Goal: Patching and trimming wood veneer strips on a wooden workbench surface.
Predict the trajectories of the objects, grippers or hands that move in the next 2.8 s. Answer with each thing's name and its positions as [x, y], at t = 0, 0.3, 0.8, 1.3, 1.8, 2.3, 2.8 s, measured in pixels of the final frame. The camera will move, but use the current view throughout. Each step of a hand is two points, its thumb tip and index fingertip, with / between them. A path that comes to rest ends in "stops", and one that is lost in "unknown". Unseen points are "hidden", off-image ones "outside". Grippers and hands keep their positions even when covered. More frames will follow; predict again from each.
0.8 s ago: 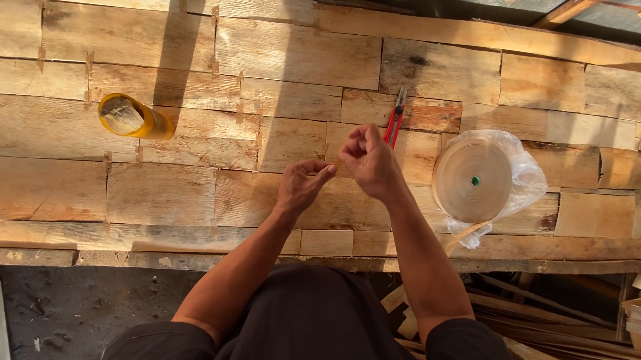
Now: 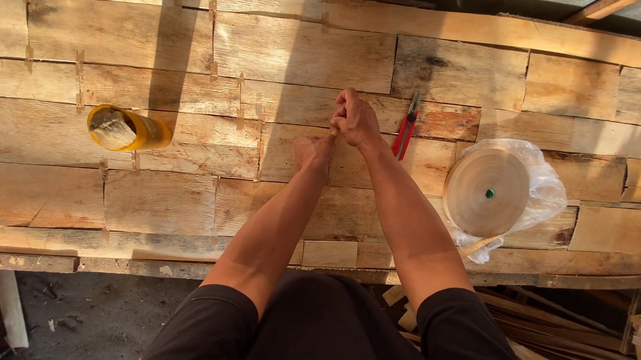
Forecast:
strip of brown paper tape: [334, 132] [333, 132] [333, 133] [332, 135] [328, 143] [327, 158] [247, 234]
left hand: [336, 131]/[330, 145] [333, 133]/[324, 143] [334, 135]/[325, 145] [334, 135]/[328, 148] [332, 137]/[328, 142] [346, 165]/[340, 165] [236, 230]/[231, 224]
right hand: [334, 119]/[340, 103] [332, 120]/[339, 104] [333, 121]/[346, 101] [331, 119]/[349, 103] [326, 135]/[343, 106] [325, 137]/[343, 107] [326, 103]/[323, 109]

